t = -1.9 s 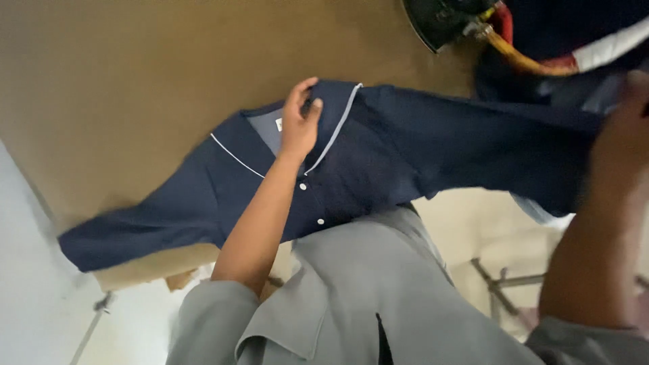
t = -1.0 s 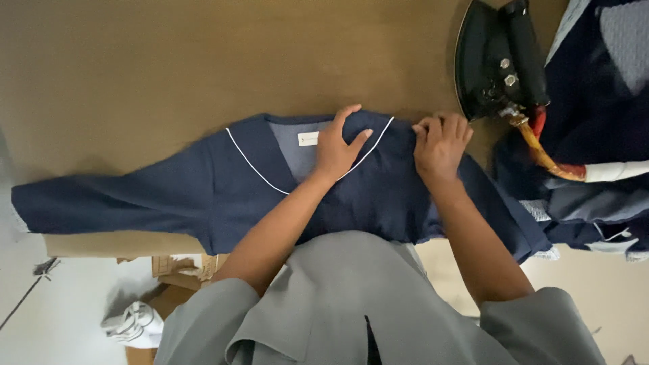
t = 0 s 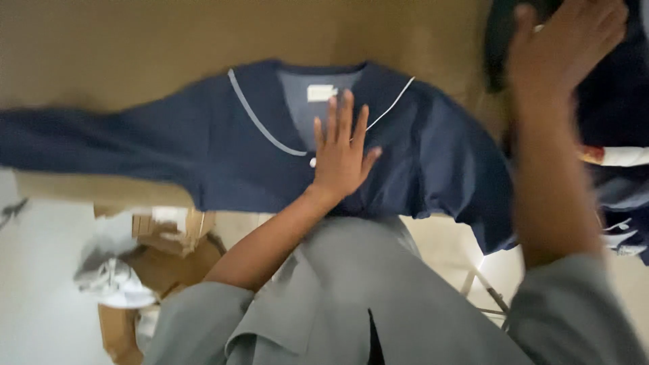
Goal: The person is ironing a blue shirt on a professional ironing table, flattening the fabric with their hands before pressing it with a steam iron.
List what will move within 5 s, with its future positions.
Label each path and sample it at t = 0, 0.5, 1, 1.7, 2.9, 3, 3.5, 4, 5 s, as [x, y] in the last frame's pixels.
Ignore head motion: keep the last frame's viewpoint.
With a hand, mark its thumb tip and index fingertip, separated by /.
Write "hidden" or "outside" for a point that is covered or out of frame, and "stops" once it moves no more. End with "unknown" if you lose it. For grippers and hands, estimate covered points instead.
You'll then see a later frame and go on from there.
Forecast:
black steam iron: [512, 46] [454, 37] [367, 141] [393, 93] [391, 88] [391, 87] [387, 82] [387, 72] [385, 66]
left hand: [379, 148]/[365, 109] [334, 186]/[338, 172] [188, 169]/[167, 157] [188, 165]/[164, 152] [177, 165]/[155, 156] stops
right hand: [517, 18]/outside [435, 40]/[474, 33] [328, 176]/[345, 148] [374, 89]/[390, 62] [370, 84]/[407, 61] [370, 83]/[408, 60] [369, 74]/[402, 50] [369, 65]/[404, 50] [368, 59]/[405, 42]

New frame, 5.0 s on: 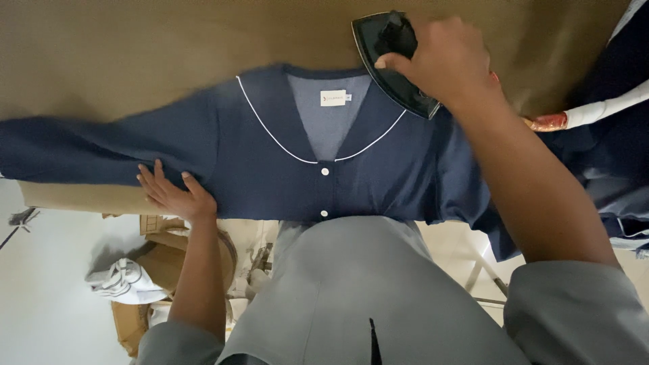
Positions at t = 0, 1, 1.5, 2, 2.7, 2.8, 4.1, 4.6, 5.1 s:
navy shirt with white pockets: [322, 180] [322, 180] [322, 180] [322, 180] [322, 180] [322, 180] [271, 30] outside outside
black steam iron: [396, 63] [399, 36] [400, 24] outside [372, 87] [384, 64] outside stops
left hand: [181, 173]/[156, 162] [181, 173]/[156, 161] [183, 172]/[156, 163] [182, 172]/[156, 163] [189, 173]/[160, 162] [190, 173]/[160, 162] outside [133, 67]/[118, 70] [146, 123]/[139, 121]

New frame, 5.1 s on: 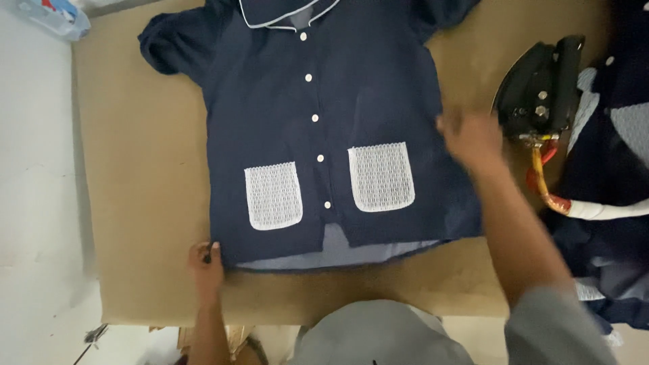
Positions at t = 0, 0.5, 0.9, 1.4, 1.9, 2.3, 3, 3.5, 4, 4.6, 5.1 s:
navy shirt with white pockets: [322, 130] [322, 130] [327, 135] [336, 169] [341, 170] [333, 165] [337, 162] [337, 162] [339, 159] [333, 163] [333, 163]
black steam iron: [537, 93] [537, 93] [537, 93] [537, 93] [537, 93] [537, 93] [537, 93] [537, 93] [537, 93] [520, 103] [461, 123]
left hand: [215, 243]/[209, 242] [208, 243]/[206, 243] [211, 240]/[205, 240] [292, 282]/[291, 269] [341, 273]/[338, 263] [344, 259]/[351, 248] [227, 269]/[214, 266] [221, 280]/[218, 274] [221, 296]/[217, 286] [348, 293]/[355, 269] [360, 281]/[366, 270]
right hand: [446, 119]/[455, 117] [423, 52]/[431, 53] [484, 229]/[498, 238] [395, 271]/[390, 250] [367, 274]/[369, 265] [495, 270]/[511, 265] [506, 260]/[511, 262] [518, 264]/[522, 262] [508, 216]/[526, 215] [523, 81]/[550, 106] [434, 108]/[462, 102]

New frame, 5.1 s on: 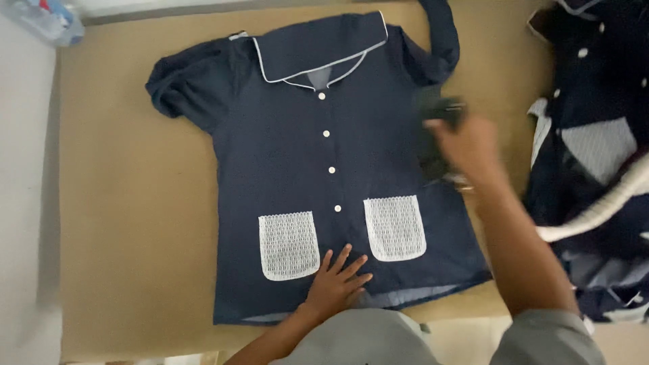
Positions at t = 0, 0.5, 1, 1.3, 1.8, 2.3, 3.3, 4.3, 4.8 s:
navy shirt with white pockets: [333, 174] [333, 174] [333, 174] [333, 174] [333, 174] [340, 204] [352, 242] [338, 250] [334, 247]
black steam iron: [444, 140] [362, 123] [459, 137] [476, 144] [462, 220] [492, 249] [423, 307] [374, 328] [360, 314]
left hand: [363, 290]/[370, 277] [370, 288]/[371, 289] [367, 292]/[374, 291] [372, 292]/[374, 294] [368, 295]/[370, 293] [369, 292]/[367, 294] [278, 305]/[268, 309] [212, 325]/[201, 321] [213, 324]/[205, 321]
right hand: [426, 124]/[447, 120] [336, 107]/[356, 95] [439, 120]/[455, 115] [461, 125]/[483, 125] [437, 194]/[451, 195] [473, 223]/[490, 216] [401, 318]/[408, 291] [379, 338]/[395, 314] [362, 318]/[373, 289]

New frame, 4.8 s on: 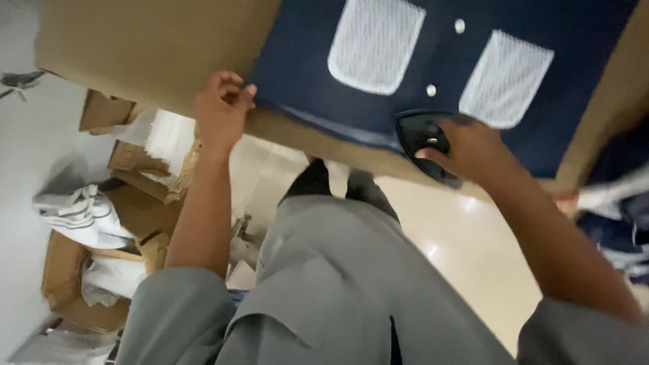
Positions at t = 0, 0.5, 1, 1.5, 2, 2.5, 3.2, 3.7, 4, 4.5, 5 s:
navy shirt with white pockets: [436, 61] [441, 48] [438, 59] [452, 37] [452, 37] [452, 37] outside outside outside outside outside
black steam iron: [438, 144] [430, 137] [359, 130] [277, 89] [291, 86] [502, 145] [554, 128] outside outside outside [256, 73]
left hand: [250, 91]/[239, 85] [246, 90]/[234, 80] [245, 87]/[234, 81] [173, 99]/[163, 99] [205, 163]/[207, 168] [392, 152]/[392, 130] [240, 88]/[236, 85] [239, 101]/[237, 103] [244, 111]/[235, 116] [239, 105]/[226, 102] [204, 126]/[197, 128]
right hand: [419, 156]/[441, 135] [418, 145]/[443, 127] [333, 139]/[359, 121] [246, 97]/[275, 78] [270, 98]/[300, 59] [487, 139]/[505, 132] [555, 112]/[578, 114] outside unknown

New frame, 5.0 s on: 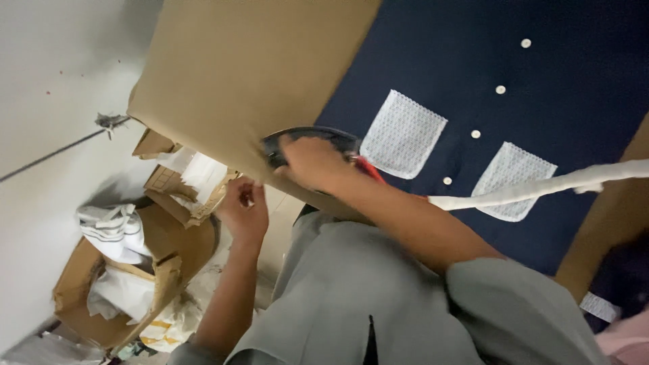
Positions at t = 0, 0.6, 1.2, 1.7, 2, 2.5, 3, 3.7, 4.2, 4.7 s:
black steam iron: [309, 150] [375, 174] [512, 142] [543, 120] [510, 72] [562, 100] [562, 77] [545, 81] [549, 86] [581, 133]
left hand: [257, 184]/[252, 185] [389, 275]/[375, 271] [443, 229]/[446, 199] [451, 222]/[453, 199] [443, 224]/[443, 198] [435, 215]/[444, 202] [433, 225]/[436, 191] [435, 221]/[438, 193] [438, 220]/[440, 195] [422, 222]/[437, 193]
right hand: [281, 171]/[288, 142] [344, 185]/[350, 152] [495, 134]/[518, 119] [529, 111]/[553, 96] [478, 61]/[498, 43] [544, 92]/[564, 82] [539, 76]/[571, 58] [520, 81]/[533, 59] [525, 88]/[536, 67] [571, 133]/[607, 130]

